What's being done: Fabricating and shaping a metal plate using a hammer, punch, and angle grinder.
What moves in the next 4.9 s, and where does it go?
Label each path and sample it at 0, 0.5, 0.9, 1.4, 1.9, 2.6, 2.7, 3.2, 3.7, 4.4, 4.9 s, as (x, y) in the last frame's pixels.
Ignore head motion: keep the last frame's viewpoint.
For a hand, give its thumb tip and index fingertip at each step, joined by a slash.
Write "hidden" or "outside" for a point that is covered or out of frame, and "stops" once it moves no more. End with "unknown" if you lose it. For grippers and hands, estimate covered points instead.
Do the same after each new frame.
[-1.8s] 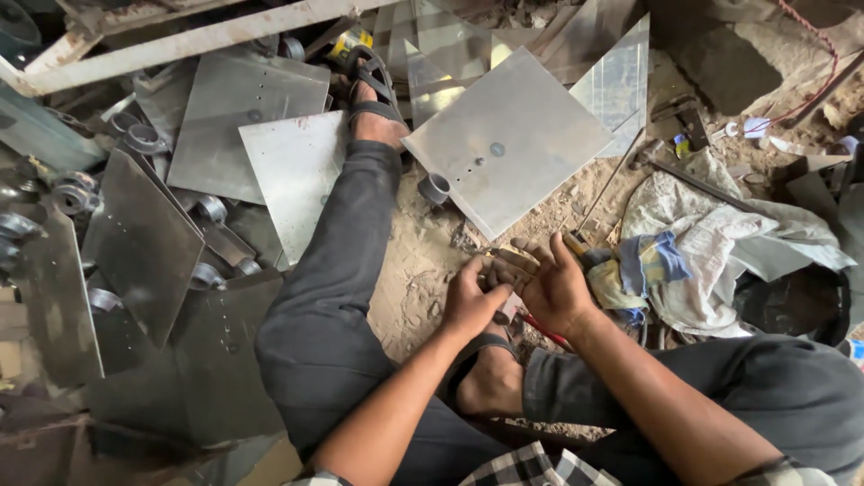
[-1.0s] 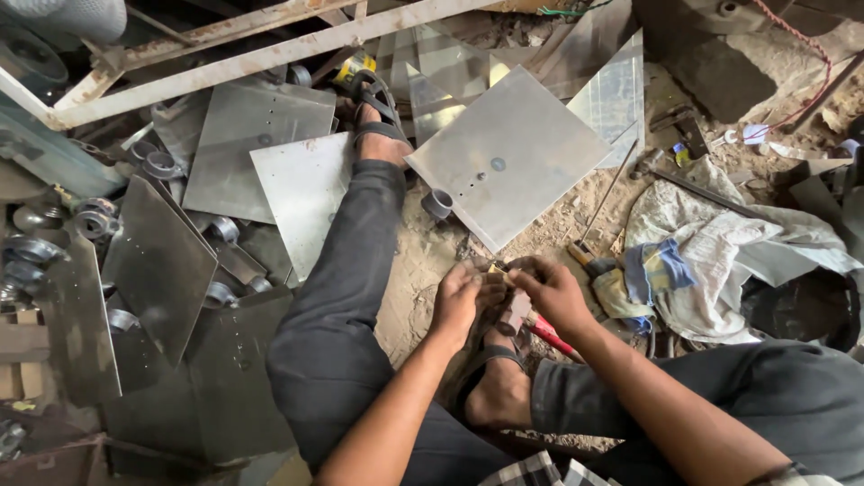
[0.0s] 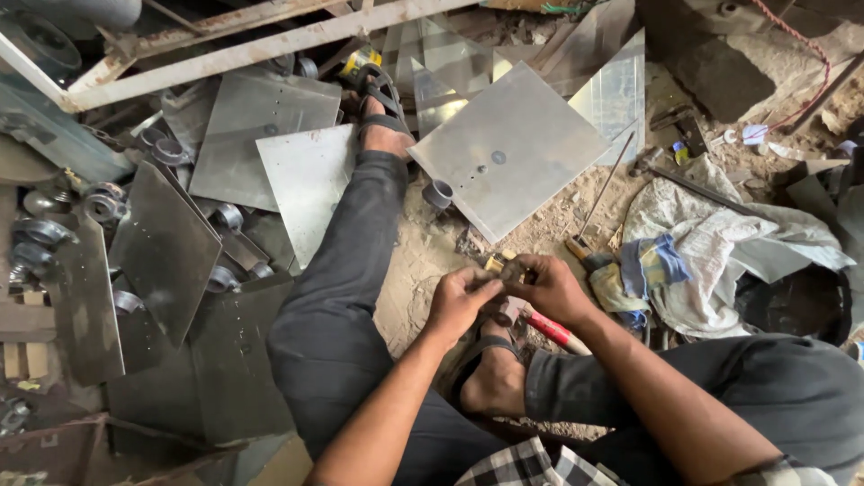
small metal rivet: (505, 278) (498, 270) (501, 275) (510, 279) (519, 283) (521, 280) (525, 277) (514, 281) (525, 278) (520, 283) (516, 286)
left hand: (497, 284)/(499, 281) (484, 271)/(493, 272) (492, 276)/(499, 279) (484, 271)/(488, 269) (502, 281)/(502, 273) (502, 278)/(506, 275) (498, 276)/(501, 272) (499, 278)/(504, 277) (353, 281)/(385, 272) (499, 273)/(483, 261) (366, 303)/(355, 286)
right hand: (503, 288)/(506, 283) (512, 269)/(503, 260) (509, 279)/(508, 274) (674, 216)/(685, 207) (530, 289)/(531, 284) (530, 282)/(529, 280) (532, 276)/(530, 278) (531, 280)/(523, 274) (533, 283)/(531, 282) (528, 300)/(526, 287) (526, 292)/(525, 286)

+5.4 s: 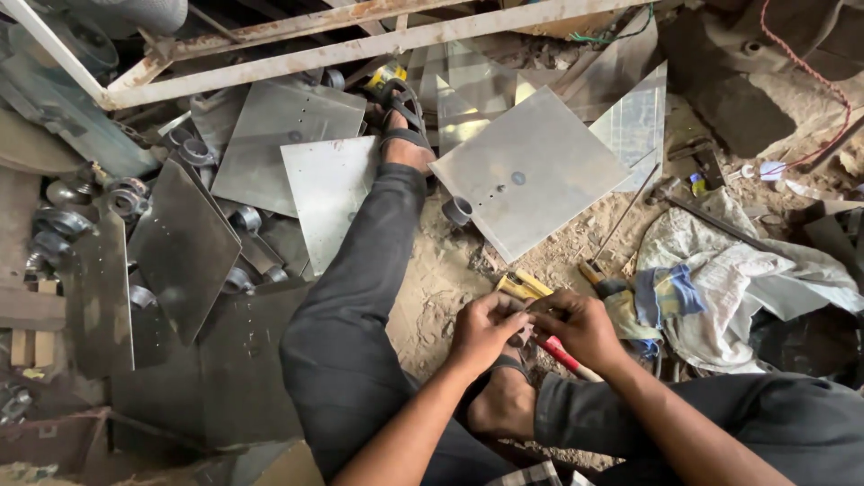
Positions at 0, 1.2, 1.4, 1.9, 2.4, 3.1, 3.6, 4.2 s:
left hand: (525, 318)/(523, 313) (507, 299)/(508, 289) (508, 302)/(507, 292) (517, 313)/(518, 303) (516, 315)/(515, 311) (497, 287)/(501, 281) (509, 305)/(512, 304) (470, 279)/(403, 240)
right hand: (534, 316)/(533, 315) (539, 299)/(529, 293) (536, 297)/(527, 294) (528, 309)/(527, 314) (526, 307)/(521, 308) (528, 303)/(524, 301) (518, 309)/(521, 304) (521, 311)/(530, 312)

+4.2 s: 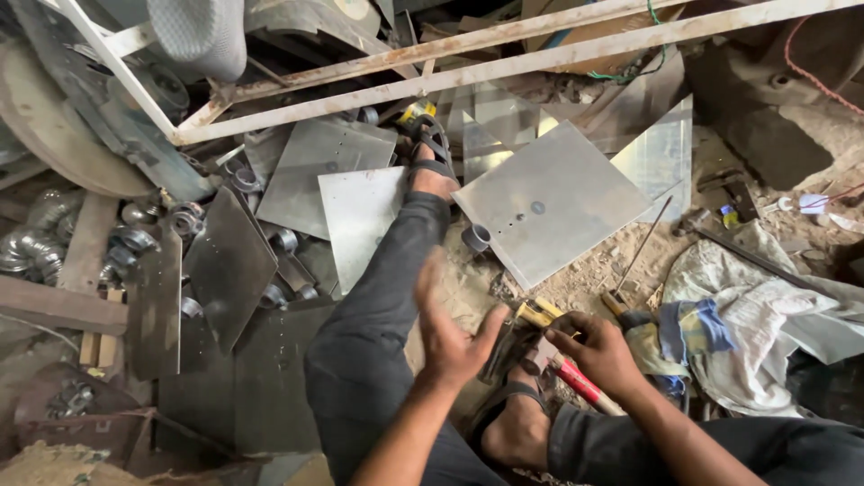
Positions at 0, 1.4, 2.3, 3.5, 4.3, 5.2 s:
left hand: (496, 297)/(436, 255) (553, 349)/(548, 333) (528, 317)/(531, 309) (536, 331)/(540, 326) (516, 314)/(517, 305) (529, 317)/(533, 308)
right hand: (547, 335)/(556, 338) (560, 340)/(556, 348) (566, 327)/(558, 321) (549, 334)/(553, 331) (564, 324)/(555, 316) (566, 315)/(560, 308)

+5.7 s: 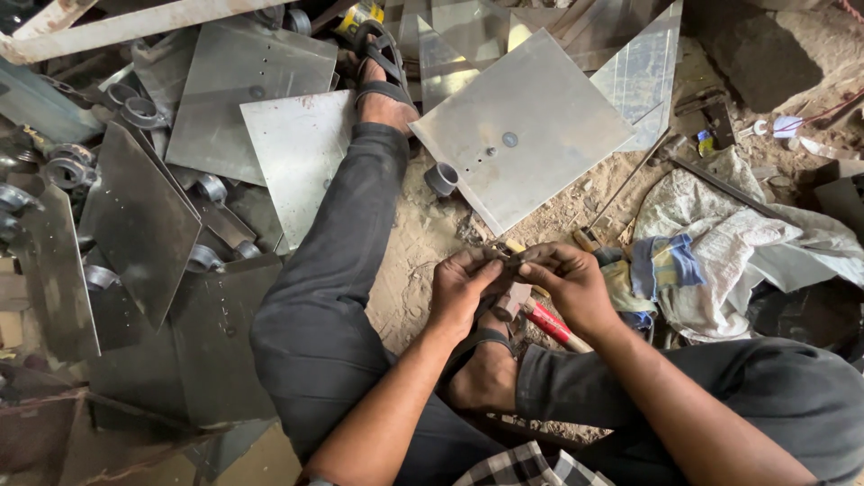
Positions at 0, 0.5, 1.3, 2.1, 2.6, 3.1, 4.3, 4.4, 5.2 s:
square metal plate with ring bracket: (521, 132) (521, 132) (521, 132) (530, 132) (526, 132) (513, 109) stops
small metal rivet: (513, 265) (513, 269) (536, 250) (534, 254) (534, 251) (529, 254) (497, 197) (496, 196) hidden
left hand: (498, 264)/(499, 255) (503, 270)/(504, 266) (465, 249)/(464, 255) (469, 185)/(447, 162) (471, 174)/(456, 170) (449, 172)/(462, 178) (446, 197)/(457, 201) (448, 197)/(459, 198) (462, 204)/(470, 210)
right hand: (527, 266)/(520, 261) (523, 279)/(521, 267) (544, 255)/(541, 246) (544, 256)/(538, 256) (543, 254)/(539, 252) (537, 255)/(532, 253) (506, 198)/(504, 194) (504, 200)/(501, 194) (531, 197)/(514, 198)

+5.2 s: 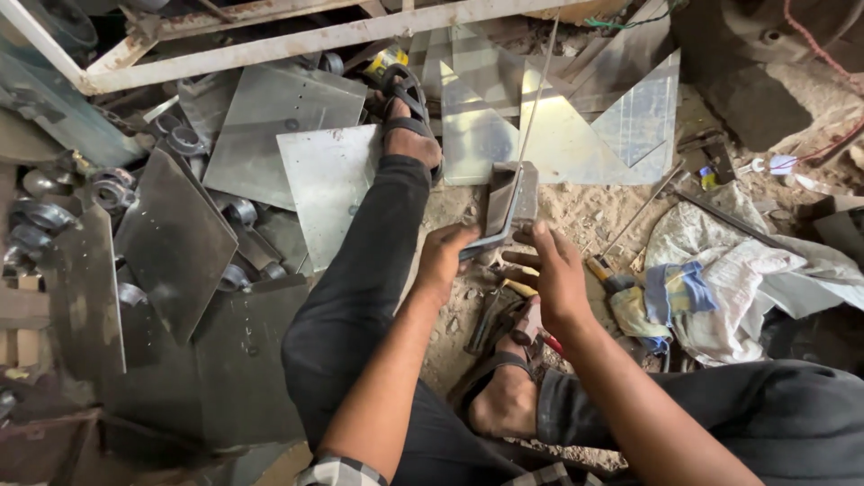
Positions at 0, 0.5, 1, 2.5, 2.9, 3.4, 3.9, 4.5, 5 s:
square metal plate with ring bracket: (524, 142) (525, 135) (519, 135) (545, 173) (545, 164) (538, 165) (538, 161) (540, 154) (531, 139)
left hand: (472, 230)/(479, 237) (494, 233)/(501, 233) (503, 233)/(506, 243) (499, 223)/(484, 214) (498, 215)/(481, 206) (493, 211)/(475, 190) (493, 209)/(473, 187) (492, 209)/(469, 191) (489, 205)/(463, 189)
right hand: (538, 226)/(521, 227) (547, 224)/(537, 219) (511, 218)/(529, 201) (505, 231)/(493, 230) (502, 312)/(493, 307) (546, 346)/(558, 334) (568, 319)/(564, 314) (605, 314)/(606, 301) (595, 312)/(589, 301)

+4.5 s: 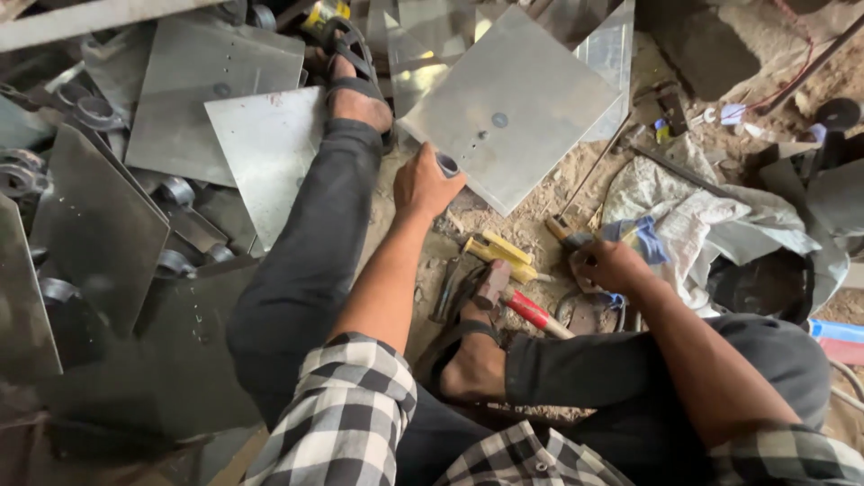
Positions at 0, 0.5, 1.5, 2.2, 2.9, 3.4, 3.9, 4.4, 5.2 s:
square metal plate with ring bracket: (508, 111) (498, 96) (481, 103) (493, 97) (492, 104) (490, 108) (489, 107) (488, 107) (495, 109)
small hammer with thin metal handle: (682, 173) (682, 173) (682, 173) (668, 150) (701, 105) (542, 162) (493, 191) (489, 149) (504, 191)
right hand: (578, 270)/(578, 258) (568, 269)/(562, 259) (598, 239)/(596, 234) (697, 181)/(705, 168) (713, 138)/(718, 140) (585, 224)/(582, 213) (523, 222)/(528, 209) (531, 200)/(529, 176) (529, 233)/(524, 214)

